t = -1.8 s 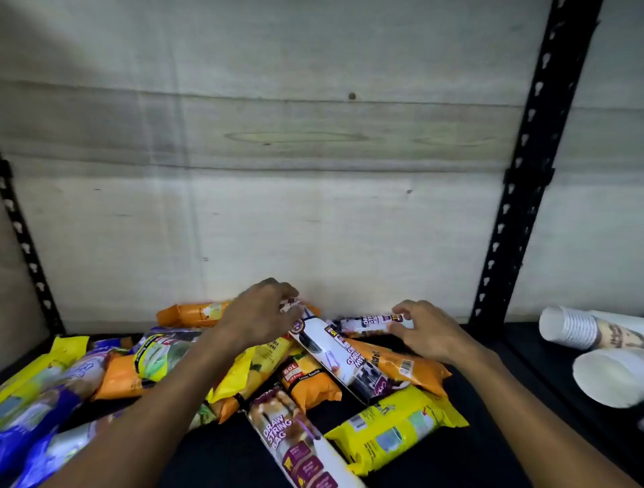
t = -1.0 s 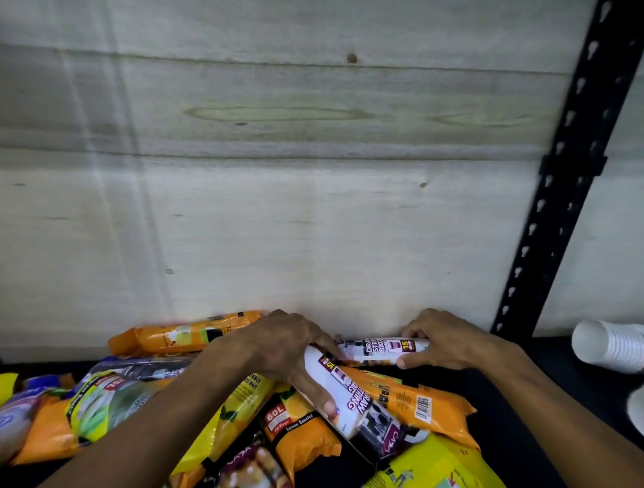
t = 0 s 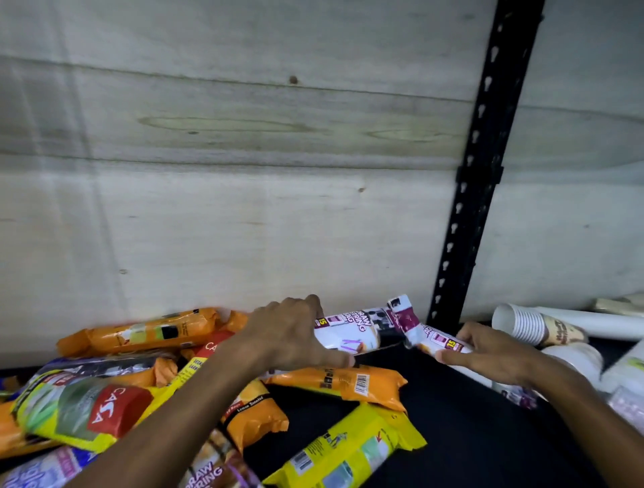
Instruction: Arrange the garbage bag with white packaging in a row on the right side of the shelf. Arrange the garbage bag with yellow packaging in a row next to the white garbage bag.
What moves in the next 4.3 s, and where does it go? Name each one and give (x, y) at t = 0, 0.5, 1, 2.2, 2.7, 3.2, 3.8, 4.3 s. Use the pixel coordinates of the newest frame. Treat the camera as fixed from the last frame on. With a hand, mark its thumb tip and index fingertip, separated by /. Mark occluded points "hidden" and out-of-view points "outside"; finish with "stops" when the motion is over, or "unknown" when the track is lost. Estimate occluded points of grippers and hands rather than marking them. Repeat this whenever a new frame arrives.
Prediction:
white drawstring garbage bag pack: (347, 332) (404, 375) (452, 411) (453, 417) (439, 410) stops
white drawstring garbage bag pack: (458, 352) (489, 389) (493, 405) (489, 407) (464, 385) stops
orange garbage bag pack: (337, 381) (337, 381) (337, 381) (337, 381) (330, 382) (331, 358) (175, 348) (85, 351)
left hand: (356, 361)/(320, 320) (412, 363)/(394, 359) (465, 412)/(410, 368) (468, 414)/(435, 415) (314, 396)/(311, 351) (316, 361)/(312, 337) (161, 341)/(156, 333) (56, 336)/(47, 317)
right hand: (437, 357)/(456, 352) (467, 339)/(465, 361) (479, 361)/(483, 384) (463, 374)/(468, 383) (345, 387)/(349, 358) (351, 361)/(349, 355) (244, 336)/(247, 313) (143, 331)/(167, 317)

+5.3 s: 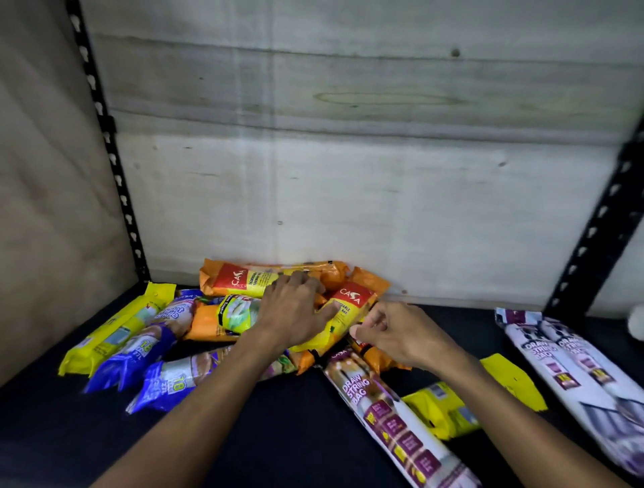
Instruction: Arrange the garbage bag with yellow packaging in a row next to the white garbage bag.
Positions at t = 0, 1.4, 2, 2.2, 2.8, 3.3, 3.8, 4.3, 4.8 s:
white drawstring garbage bag pack: (392, 423) (541, 347) (604, 376) (599, 382) (591, 382) (608, 379) stops
yellow garbage bag pack: (473, 397) (487, 405) (507, 405) (509, 407) (506, 406) (524, 427) (510, 432) (534, 410) (535, 406)
yellow garbage bag pack: (257, 315) (274, 323) stops
left hand: (338, 303)/(322, 287) (515, 359)/(490, 347) (527, 380)/(494, 359) (527, 380)/(494, 361) (509, 372)/(491, 362) (453, 359)/(444, 351) (391, 417)/(385, 391) (383, 410)/(376, 379) (384, 409)/(374, 376)
right hand: (347, 327)/(365, 334) (533, 312)/(518, 316) (580, 315)/(572, 336) (572, 321)/(576, 345) (576, 322)/(575, 335) (502, 335)/(511, 347) (442, 383)/(477, 347) (479, 340)/(481, 350) (470, 363)/(497, 356)

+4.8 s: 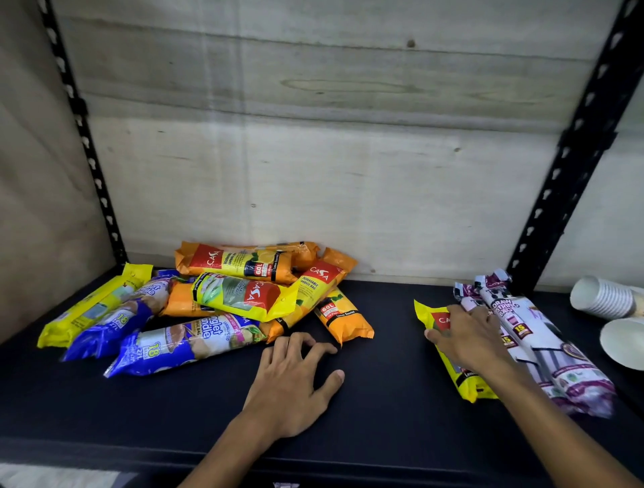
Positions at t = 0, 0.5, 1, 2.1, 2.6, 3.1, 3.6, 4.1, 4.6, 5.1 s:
yellow garbage bag pack: (458, 350) (450, 335) (446, 340) (464, 325) stops
yellow garbage bag pack: (243, 296) (243, 296) (243, 296) (281, 268) (378, 272) (446, 302) (427, 329) (422, 336) (420, 337) (419, 342)
left hand: (341, 366)/(336, 341) (341, 367)/(336, 340) (342, 368)/(335, 341) (290, 285)/(282, 247) (389, 277)/(373, 246) (399, 381)/(392, 345) (394, 383)/(389, 351) (391, 378)/(388, 350) (286, 271)/(286, 269) (189, 259)/(184, 263)
right hand: (425, 330)/(449, 324) (428, 313)/(436, 293) (434, 316)/(438, 294) (412, 302)/(418, 286) (385, 252)/(367, 260) (416, 279)/(435, 290) (399, 314)/(425, 302) (401, 318)/(408, 288) stops

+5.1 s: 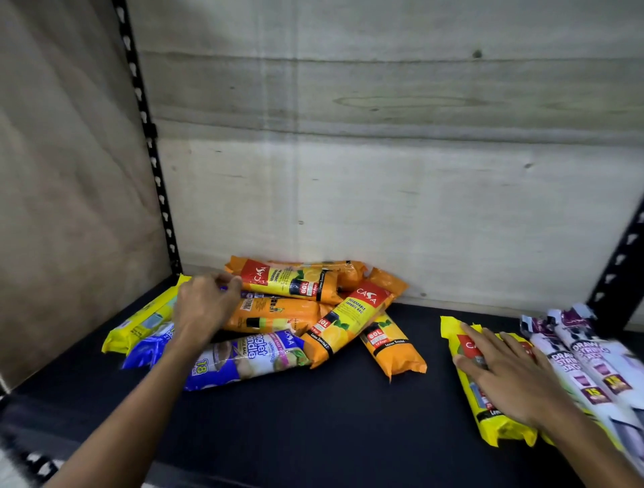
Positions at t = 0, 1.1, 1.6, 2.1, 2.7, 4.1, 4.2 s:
yellow garbage bag pack: (143, 317) (165, 280) (305, 278) (429, 298) (500, 334) (530, 383) (530, 382)
left hand: (238, 275)/(233, 279) (180, 277)/(159, 270) (314, 261)/(306, 261) (420, 279)/(429, 288) (482, 273)/(463, 281) (508, 335)/(473, 327) (510, 336)/(472, 326)
right hand: (458, 352)/(466, 316) (459, 352)/(463, 319) (451, 333)/(456, 315) (438, 289)/(420, 282) (477, 334)/(491, 317) (534, 347)/(528, 381) (533, 349)/(531, 385)

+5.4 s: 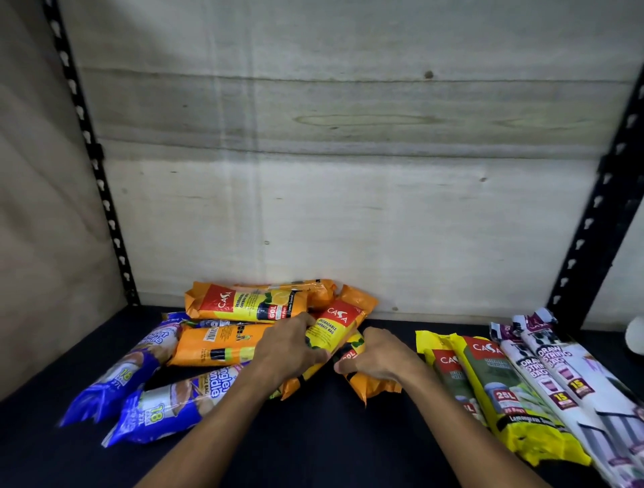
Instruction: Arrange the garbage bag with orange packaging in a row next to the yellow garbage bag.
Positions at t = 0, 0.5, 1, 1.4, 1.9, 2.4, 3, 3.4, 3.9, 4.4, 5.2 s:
orange garbage bag pack: (324, 335) (325, 336) (344, 372) (348, 377) (356, 385) (363, 401) (357, 399) stops
orange garbage bag pack: (362, 364) (377, 360) (398, 378) (398, 382) (400, 384) (409, 400) stops
blue garbage bag pack: (181, 402) (181, 402) (181, 402) (181, 402) (181, 402) (181, 402) (209, 399) (196, 396) (113, 360) (67, 375) (71, 371)
left hand: (331, 352)/(312, 316) (331, 346)/(313, 316) (360, 367)/(333, 336) (350, 363)/(339, 338) (362, 374)/(347, 345) (370, 391)/(354, 357) (226, 397)/(216, 361) (213, 407)/(212, 359) (133, 348)/(122, 322) (104, 359)/(75, 360) (213, 289)/(194, 312)
right hand: (331, 371)/(355, 350) (365, 365)/(383, 341) (378, 386)/(405, 379) (387, 365)/(395, 342) (393, 375)/(392, 358) (401, 390)/(401, 373) (265, 367)/(279, 373) (246, 370)/(259, 368) (247, 386)/(268, 381) (244, 403)/(265, 372) (248, 405)/(266, 376)

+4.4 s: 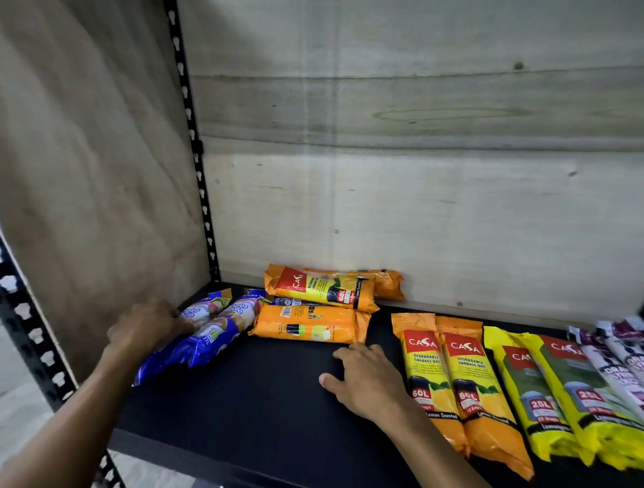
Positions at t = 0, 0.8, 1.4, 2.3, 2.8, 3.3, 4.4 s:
orange garbage bag pack: (320, 288) (324, 289) (329, 281) (387, 278) (457, 370) (453, 376) (452, 384)
orange garbage bag pack: (372, 282) (372, 282) (372, 282) (372, 282) (372, 282) (372, 282) (342, 279)
left hand: (205, 321)/(181, 320) (291, 270)/(274, 289) (290, 255)/(285, 259) (338, 241)/(343, 249) (358, 373)/(351, 348) (356, 369)/(351, 347) (328, 338)/(325, 292)
right hand: (320, 372)/(335, 348) (324, 374)/(336, 352) (324, 359)/(336, 345) (376, 312)/(416, 275) (429, 358)/(470, 334) (405, 350)/(433, 315) (380, 294)/(379, 273)

